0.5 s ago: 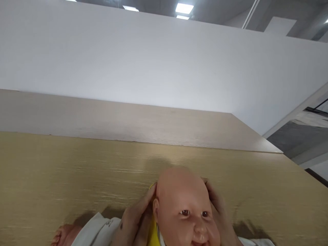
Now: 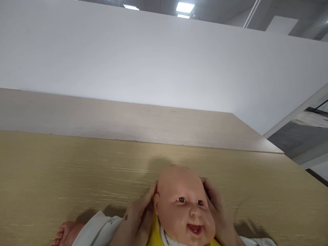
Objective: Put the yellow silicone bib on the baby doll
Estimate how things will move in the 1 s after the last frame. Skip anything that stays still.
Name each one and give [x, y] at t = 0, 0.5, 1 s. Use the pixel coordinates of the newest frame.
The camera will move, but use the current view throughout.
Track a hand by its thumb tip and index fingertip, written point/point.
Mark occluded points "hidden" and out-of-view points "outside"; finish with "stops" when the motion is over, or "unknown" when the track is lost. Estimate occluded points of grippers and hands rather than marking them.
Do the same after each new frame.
baby doll in white pajamas: [183, 229] [182, 232] [181, 237]
right hand: [196, 187]/[194, 189] [196, 186]/[193, 186] [201, 182]/[200, 186]

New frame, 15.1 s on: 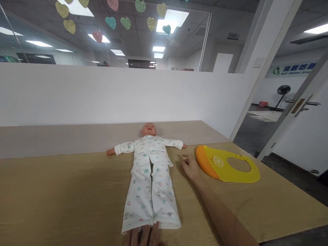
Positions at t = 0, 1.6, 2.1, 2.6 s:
yellow and orange silicone bib: [221, 164] hidden [193, 159] [156, 166]

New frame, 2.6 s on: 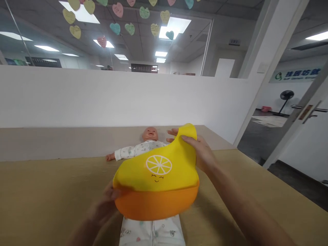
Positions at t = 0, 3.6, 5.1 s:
yellow and orange silicone bib: [158, 176] [153, 160] [154, 160]
baby doll in white pajamas: [149, 149] [153, 162] [154, 164]
right hand: [182, 136]/[173, 130] [153, 139]/[150, 139] unknown

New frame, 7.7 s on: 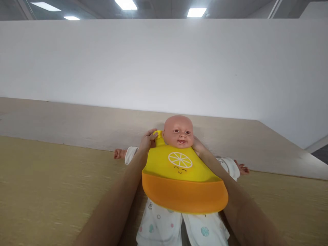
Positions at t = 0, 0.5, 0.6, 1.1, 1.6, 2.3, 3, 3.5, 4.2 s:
left hand: [159, 134]/[155, 131] [163, 135]/[165, 135] [164, 136]/[166, 136] [163, 137]/[168, 137] [161, 134]/[161, 137] [162, 134]/[162, 138] [161, 146]/[154, 147] [162, 135]/[157, 140] [163, 133]/[163, 136]

